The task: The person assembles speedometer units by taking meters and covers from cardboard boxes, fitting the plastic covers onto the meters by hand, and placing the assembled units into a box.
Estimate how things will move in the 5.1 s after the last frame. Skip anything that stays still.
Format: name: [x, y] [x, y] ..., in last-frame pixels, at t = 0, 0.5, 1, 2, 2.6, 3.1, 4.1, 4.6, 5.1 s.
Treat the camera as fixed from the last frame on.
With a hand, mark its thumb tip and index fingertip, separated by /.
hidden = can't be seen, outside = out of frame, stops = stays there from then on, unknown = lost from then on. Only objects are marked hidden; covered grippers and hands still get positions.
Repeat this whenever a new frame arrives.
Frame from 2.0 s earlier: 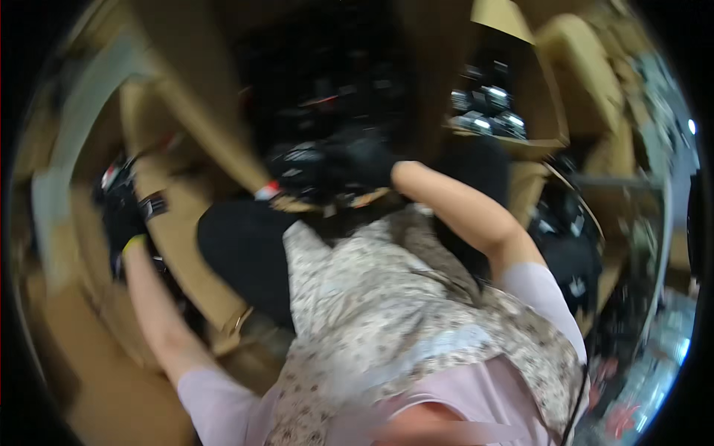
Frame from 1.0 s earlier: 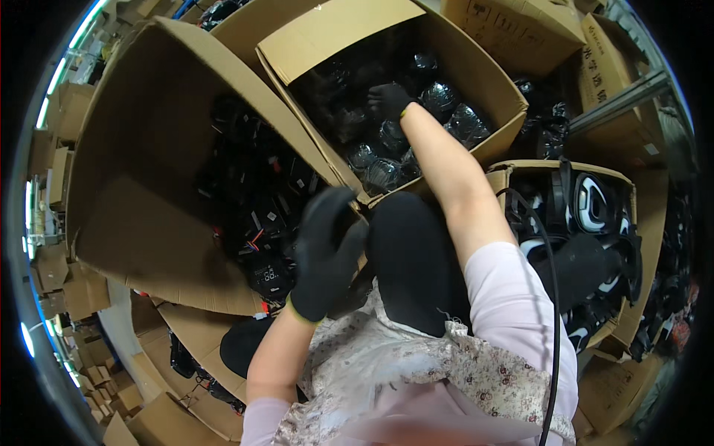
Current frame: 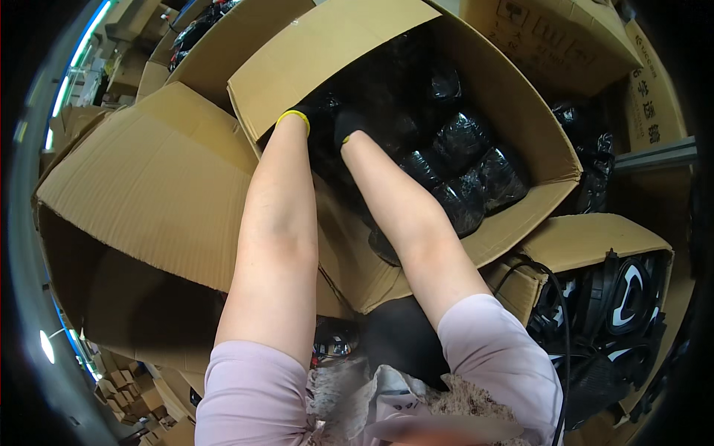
stack of film-wrapped plastic covers: [324, 108] [320, 118] [313, 101] outside outside outside outside stops
clear film-wrapped plastic cover: hidden hidden hidden hidden hidden outside [335, 410] [333, 401] [337, 402]
left hand: [318, 89]/[310, 91] [308, 89]/[302, 91] [291, 82]/[286, 83] outside/[383, 443] outside/[400, 438] outside/[407, 443] [282, 262]/[257, 242] [194, 389]/[182, 377] [188, 401]/[175, 382]
right hand: [335, 97]/[330, 102] [325, 94]/[321, 97] [305, 97]/[295, 94] [384, 405]/[384, 390] outside outside [368, 430]/[344, 403] [364, 418]/[358, 404] [365, 417]/[356, 404]

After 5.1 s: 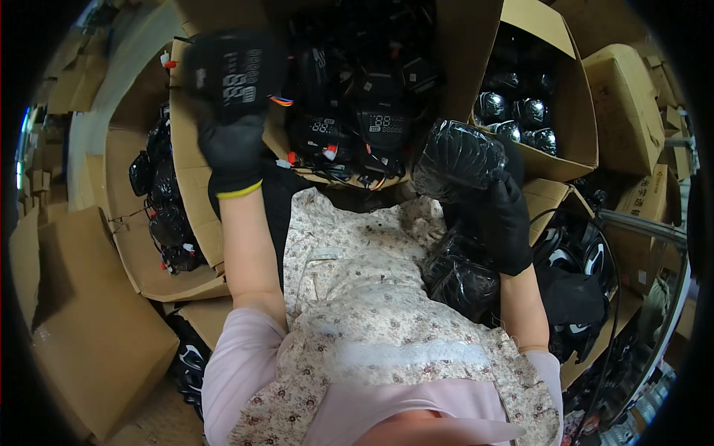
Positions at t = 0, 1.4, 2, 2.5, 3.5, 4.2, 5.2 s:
clear film-wrapped plastic cover: [460, 159] [435, 169] [439, 176] [444, 178] [426, 167] [437, 175] [420, 221]
black speedometer with wires: [232, 74] [412, 145] [426, 151] [435, 162] [429, 153] [437, 165] [419, 183]
left hand: [192, 104]/[211, 66] [379, 169]/[399, 148] [406, 193]/[410, 151] [419, 204]/[414, 168] [400, 178]/[401, 145] [430, 178]/[417, 131] [406, 204]/[414, 178]
right hand: [496, 174]/[476, 169] [477, 178]/[459, 184] [482, 175]/[459, 179] [480, 173]/[478, 163] [470, 190]/[481, 149] [447, 200]/[458, 160] [433, 216]/[456, 167]

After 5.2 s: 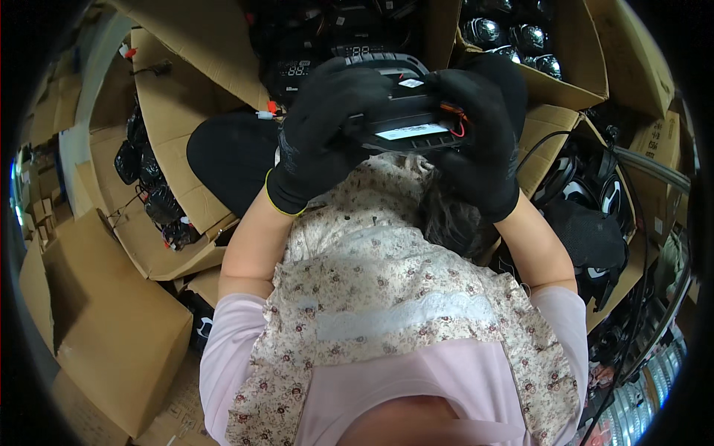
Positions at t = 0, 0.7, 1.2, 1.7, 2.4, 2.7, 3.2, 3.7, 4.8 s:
stack of film-wrapped plastic covers: [452, 221] [452, 221] [452, 221] [452, 221] [452, 221] [452, 221] [452, 221] [476, 219] [478, 209]
clear film-wrapped plastic cover: [407, 149] [387, 142] [367, 157] [47, 151] [122, 137] [128, 124] hidden hidden hidden
black speedometer with wires: [399, 106] [387, 120] [376, 120] [55, 142] [125, 126] [130, 118] hidden hidden hidden
left hand: [385, 130]/[385, 96] [381, 155]/[366, 91] [362, 149]/[346, 97] [54, 201]/[46, 158] [136, 93]/[122, 88] [152, 66]/[140, 59] [127, 70]/[113, 70] [435, 221]/[465, 190] [422, 192]/[440, 171]
right hand: [419, 141]/[436, 78] [408, 163]/[415, 98] [431, 156]/[415, 107] [460, 129]/[447, 83] [454, 126]/[442, 98] [443, 111]/[433, 88] [500, 156]/[499, 138] [485, 232]/[503, 199] [569, 113]/[562, 79]

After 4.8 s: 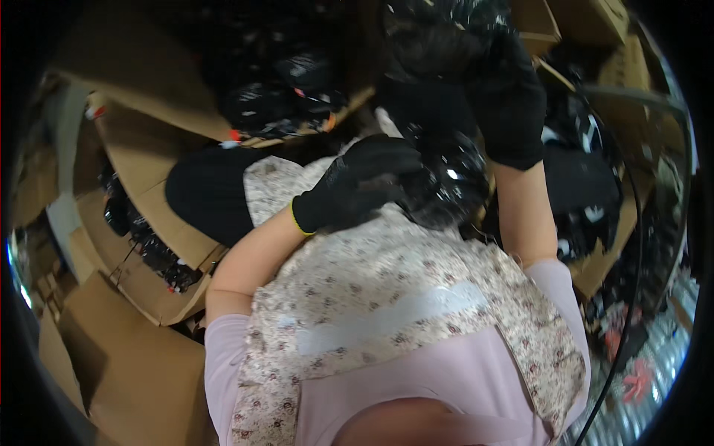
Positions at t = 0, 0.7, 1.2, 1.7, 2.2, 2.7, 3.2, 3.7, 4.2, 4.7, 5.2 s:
stack of film-wrapped plastic covers: [443, 178] [426, 194] stops
clear film-wrapped plastic cover: [441, 33] [398, 30] [358, 75] [364, 67] [355, 83] [342, 98] [344, 78] [350, 81] [335, 114] [344, 113] [330, 140]
black speedometer with wires: [307, 72] [306, 70] [333, 47] [351, 53] [351, 73] [339, 93] [333, 70] [343, 72] [331, 98] [340, 100] [333, 103]
left hand: [388, 177]/[400, 152] [285, 59]/[285, 53] [285, 84]/[289, 63] [327, 101]/[311, 72] [320, 118]/[311, 88] [339, 109]/[321, 77] [316, 91]/[279, 39] [300, 86]/[292, 60] [324, 117]/[317, 67] [327, 115]/[309, 82] [341, 146]/[301, 117]
right hand: [512, 57]/[495, 26] [428, 47]/[418, 32] [407, 60]/[384, 51] [416, 56]/[392, 54] [394, 71]/[392, 37] [376, 92]/[374, 68] [370, 94]/[362, 45] [360, 101]/[372, 35] [335, 130]/[336, 69] [340, 129]/[343, 69] [355, 138]/[352, 70]

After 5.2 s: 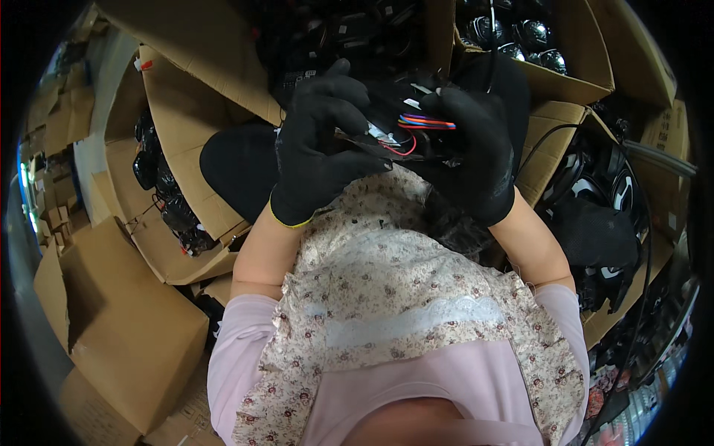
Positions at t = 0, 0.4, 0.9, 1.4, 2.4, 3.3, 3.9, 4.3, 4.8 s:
clear film-wrapped plastic cover: [385, 151] [393, 165] [399, 162] [386, 141] [389, 125] hidden hidden hidden hidden
black speedometer with wires: [393, 114] [397, 115] [403, 134] [386, 126] [389, 115] [376, 90] [368, 105] [376, 108] [397, 125]
left hand: [393, 158]/[362, 122] [388, 173]/[360, 148] [388, 171]/[372, 142] [381, 155]/[368, 121] [391, 141]/[371, 107] [387, 145]/[381, 130] [362, 178]/[371, 190] [387, 183]/[390, 190] [368, 128]/[380, 91]
right hand: [407, 153]/[422, 89] [418, 152]/[417, 119] [412, 160]/[423, 118] [403, 157]/[402, 112] [399, 145]/[408, 90] [410, 136]/[417, 80] [439, 133]/[414, 64] [416, 126]/[405, 66] [440, 118]/[404, 77]

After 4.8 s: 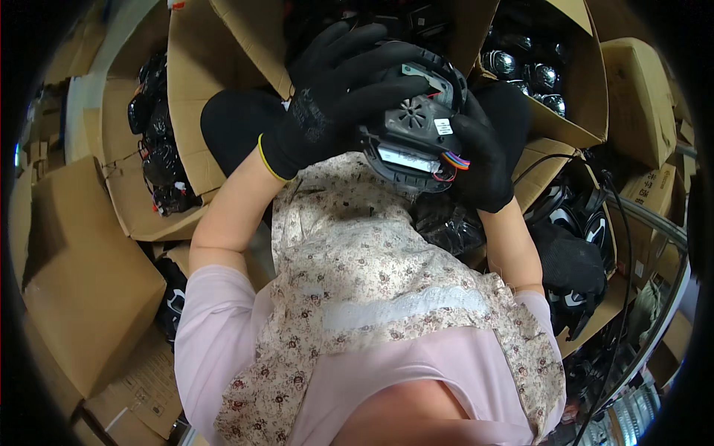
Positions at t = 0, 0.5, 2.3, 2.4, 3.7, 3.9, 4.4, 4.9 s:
black speedometer with wires: [413, 120] hidden [150, 122] stops
black speedometer with wires: [321, 65] [321, 65] [304, 44] [312, 42] [379, 114] [382, 98] [426, 77] [435, 90]
clear film-wrapped plastic cover: hidden hidden [459, 245] [458, 244] [394, 156] [397, 144] [432, 110] [442, 108]
left hand: [392, 113]/[418, 82] [40, 173]/[26, 194] [269, 41]/[296, 27] [273, 44]/[299, 28] [400, 86]/[409, 69] [379, 70]/[394, 73] [377, 73]/[392, 68] [401, 112]/[395, 76]
right hand: [460, 120]/[432, 79] [466, 105]/[450, 76] [471, 261]/[487, 251] [475, 261]/[489, 251] [418, 155]/[418, 138] [428, 140]/[427, 117] [482, 103]/[461, 86] [482, 105]/[463, 90]

